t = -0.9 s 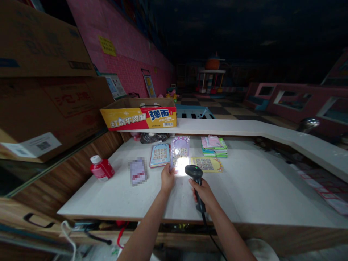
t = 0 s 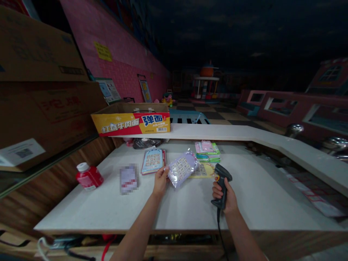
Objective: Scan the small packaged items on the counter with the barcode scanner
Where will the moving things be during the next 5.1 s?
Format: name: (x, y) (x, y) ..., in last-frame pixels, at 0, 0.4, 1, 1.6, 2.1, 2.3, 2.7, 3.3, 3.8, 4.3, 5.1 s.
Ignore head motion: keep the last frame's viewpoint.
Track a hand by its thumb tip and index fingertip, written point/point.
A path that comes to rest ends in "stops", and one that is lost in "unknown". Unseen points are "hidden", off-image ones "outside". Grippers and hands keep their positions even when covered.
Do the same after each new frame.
black handheld barcode scanner: (222, 183) (223, 182) (223, 181) (221, 183) (222, 185) (222, 185) (218, 184) (192, 191) (194, 192) (219, 184) (223, 183)
purple sticker packet: (182, 168) (198, 168) (202, 167) (201, 170) (201, 170) (201, 170) (201, 170) (201, 170) (201, 170) (201, 170) hidden
light blue sticker packet: (153, 161) (153, 161) (153, 161) (153, 161) (152, 162) (151, 161) (165, 155) (167, 159) (167, 160) (175, 163) (199, 168)
left hand: (170, 168)/(171, 170) (185, 159)/(184, 166) (193, 177)/(194, 175) (182, 169)/(182, 166) (149, 170)/(139, 169) (146, 169)/(139, 167) (165, 169)/(163, 166) (165, 174)/(164, 171) (166, 174)/(165, 172) (170, 173)/(167, 171) (187, 160)/(184, 160)
right hand: (223, 178)/(219, 182) (225, 177)/(221, 183) (225, 177)/(221, 181) (221, 178)/(218, 182) (222, 180)/(221, 183) (221, 181)/(220, 182) (215, 178)/(214, 181) (183, 190)/(187, 194) (185, 190)/(190, 195) (219, 178)/(215, 181) (224, 177)/(221, 180)

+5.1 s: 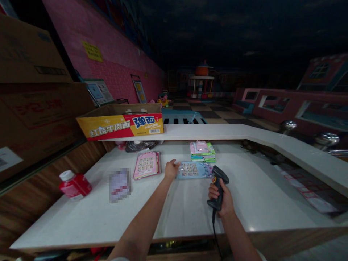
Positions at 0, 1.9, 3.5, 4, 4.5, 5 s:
black handheld barcode scanner: (219, 185) (218, 187) (186, 198) (181, 194) (192, 191) (190, 195)
pink sticker packet: (146, 165) (148, 166) (160, 162) stops
left hand: (182, 162)/(179, 162) (147, 172)/(144, 169) (156, 178)/(157, 176) (157, 178)/(157, 175) unknown
right hand: (219, 179)/(216, 183) (217, 182)/(217, 185) (177, 198)/(183, 203) (173, 193)/(179, 198) (184, 189)/(188, 193) (182, 194)/(186, 197)

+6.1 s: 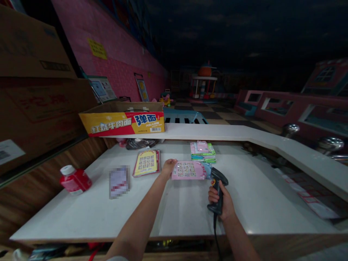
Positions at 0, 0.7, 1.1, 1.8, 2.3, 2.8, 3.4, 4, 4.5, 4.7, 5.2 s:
black handheld barcode scanner: (217, 187) (218, 188) (219, 188) (219, 190) (218, 190) (190, 195) (182, 198) (193, 194) (219, 190) stops
pink sticker packet: (188, 170) (196, 170) stops
yellow sticker packet: (146, 162) (146, 162) (146, 162) (147, 164) (153, 161) (159, 160) (159, 162) (158, 162) (165, 160) (174, 163) (193, 169)
left hand: (179, 158)/(177, 164) (189, 179)/(188, 171) (180, 174)/(179, 168) (144, 172)/(132, 171) (153, 171)/(152, 170) (154, 174)/(153, 175) (153, 176)/(153, 179) (155, 174)/(155, 174) (158, 172)/(158, 171) (162, 165)/(162, 165) (182, 158)/(180, 159)
right hand: (218, 182)/(215, 185) (218, 181)/(216, 185) (218, 184)/(216, 187) (218, 186)/(218, 189) (217, 185)/(216, 189) (181, 194)/(184, 195) (172, 197)/(178, 203) (186, 189)/(187, 191) (218, 184)/(214, 186) (221, 185)/(218, 186) (222, 183)/(218, 186)

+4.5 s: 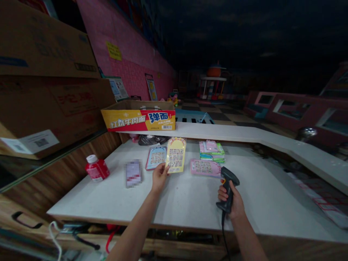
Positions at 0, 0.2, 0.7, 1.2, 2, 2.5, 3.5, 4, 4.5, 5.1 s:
black handheld barcode scanner: (228, 186) (230, 186) (230, 185) (230, 185) (230, 187) (230, 188) (217, 185) (194, 187) (196, 188) (227, 186)
yellow sticker packet: (176, 155) (185, 158) (202, 165) (205, 167) stops
light blue sticker packet: (157, 157) (157, 157) (157, 157) (157, 157) (157, 157) (158, 159) (171, 153) stops
left hand: (170, 166)/(169, 165) (173, 159)/(172, 159) (191, 155)/(189, 156) (198, 178)/(196, 169) (171, 162)/(170, 158) (156, 166)/(145, 163) (169, 165)/(167, 164) unknown
right hand: (228, 181)/(224, 182) (231, 182)/(227, 183) (231, 180)/(228, 183) (231, 180)/(228, 184) (229, 183)/(226, 183) (228, 184)/(227, 184) (211, 181)/(210, 183) (185, 187)/(189, 191) (187, 187)/(191, 191) (226, 181)/(222, 184)

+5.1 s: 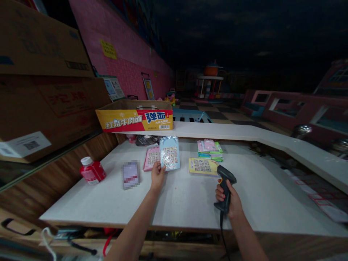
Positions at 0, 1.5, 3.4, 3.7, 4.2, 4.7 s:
black handheld barcode scanner: (225, 185) (227, 184) (211, 187) (196, 191) (196, 191) (193, 188)
light blue sticker packet: (170, 154) (205, 165) stops
pink sticker packet: (153, 157) (153, 157) (172, 155) stops
left hand: (167, 165)/(163, 164) (199, 172)/(196, 165) (168, 165)/(168, 165) (168, 167)/(168, 165) stops
right hand: (224, 180)/(220, 183) (227, 179)/(223, 180) (205, 182)/(204, 185) (187, 189)/(191, 192) (187, 189)/(191, 193) (185, 188)/(189, 192)

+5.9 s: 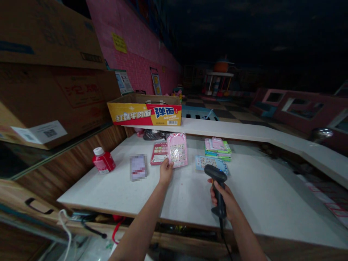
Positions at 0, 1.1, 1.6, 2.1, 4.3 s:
black handheld barcode scanner: (218, 184) (234, 186) (234, 185) (235, 187) (201, 184)
red sticker packet: (159, 153) (159, 153) (159, 153) (159, 153) (177, 150)
right hand: (214, 181)/(210, 181) (234, 181)/(230, 181) (234, 181)/(230, 182) (234, 182)/(230, 183) (192, 182)/(195, 185)

